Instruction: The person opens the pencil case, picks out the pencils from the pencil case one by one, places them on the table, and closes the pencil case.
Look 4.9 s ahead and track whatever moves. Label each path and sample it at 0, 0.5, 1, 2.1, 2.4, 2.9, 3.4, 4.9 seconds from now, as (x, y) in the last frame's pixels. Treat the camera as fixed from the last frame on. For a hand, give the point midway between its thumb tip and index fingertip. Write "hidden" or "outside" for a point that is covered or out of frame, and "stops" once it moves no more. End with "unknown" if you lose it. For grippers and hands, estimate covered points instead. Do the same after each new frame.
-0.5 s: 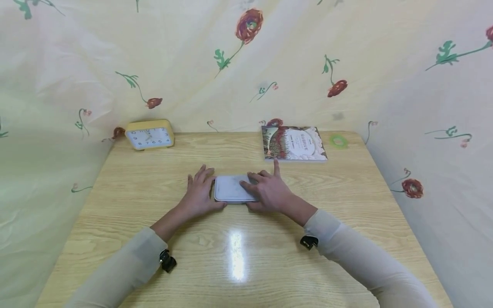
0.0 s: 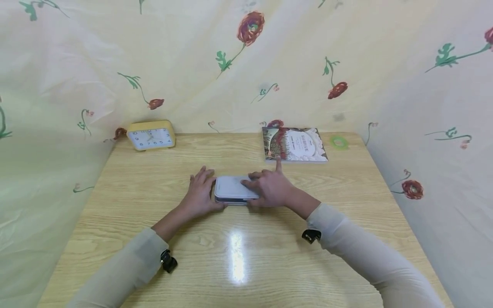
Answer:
right hand: (252, 192) (253, 177) (258, 157) (249, 180) (249, 179) (248, 189) stops

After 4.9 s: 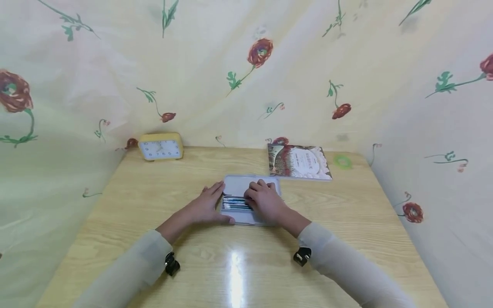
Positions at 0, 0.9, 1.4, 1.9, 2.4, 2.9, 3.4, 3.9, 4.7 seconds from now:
green striped pencil: (250, 198) (306, 196) (313, 196) stops
right hand: (253, 201) (308, 196) (315, 196) (314, 196) (308, 195) (281, 199) (262, 203) stops

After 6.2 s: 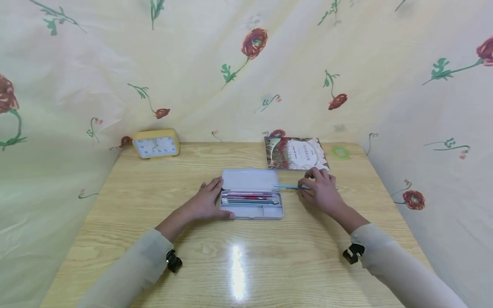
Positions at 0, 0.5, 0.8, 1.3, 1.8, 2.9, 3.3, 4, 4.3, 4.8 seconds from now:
blue pencil: (299, 187) (312, 190) stops
right hand: (307, 189) (319, 193) (320, 192) (315, 191) (278, 197) (266, 202) (265, 201) (251, 201) (250, 199) (256, 195)

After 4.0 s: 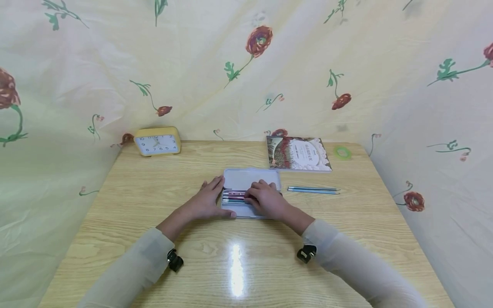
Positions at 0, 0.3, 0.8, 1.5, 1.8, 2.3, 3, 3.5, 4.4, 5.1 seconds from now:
pink and black striped pencil: (248, 195) (248, 195) (252, 192) (284, 190) (301, 190) (314, 193) stops
right hand: (253, 200) (252, 199) (258, 195) (288, 193) (306, 193) (318, 195) (319, 194) (309, 193) (262, 196) (259, 196)

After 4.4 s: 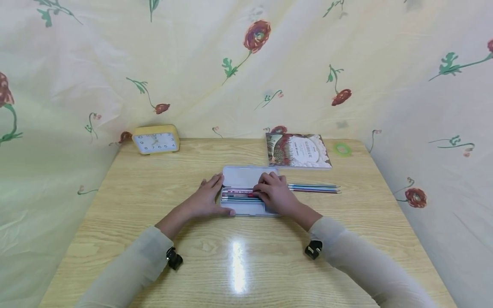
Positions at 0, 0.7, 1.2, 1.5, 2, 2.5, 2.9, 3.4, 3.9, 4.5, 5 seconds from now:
red and black striped pencil: hidden (250, 193) (249, 192) (253, 188) (273, 185) (300, 187) (314, 192) stops
right hand: (261, 193) (258, 194) (257, 193) (260, 190) (280, 188) (309, 190) (321, 195) (323, 194) (314, 195) (276, 200) (270, 201)

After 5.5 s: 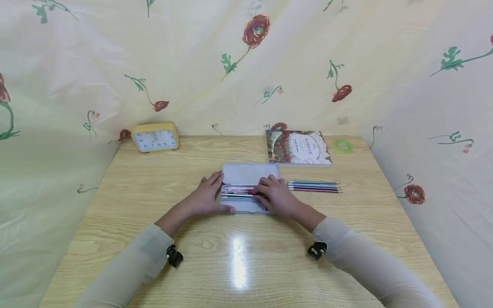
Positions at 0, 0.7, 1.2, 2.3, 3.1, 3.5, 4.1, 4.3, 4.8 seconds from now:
dark green striped pencil: (249, 197) (249, 195) (257, 191) (302, 186) (316, 192) stops
right hand: (261, 197) (254, 197) (260, 193) (314, 189) (323, 193) (323, 193) (309, 189) (299, 188) (276, 193)

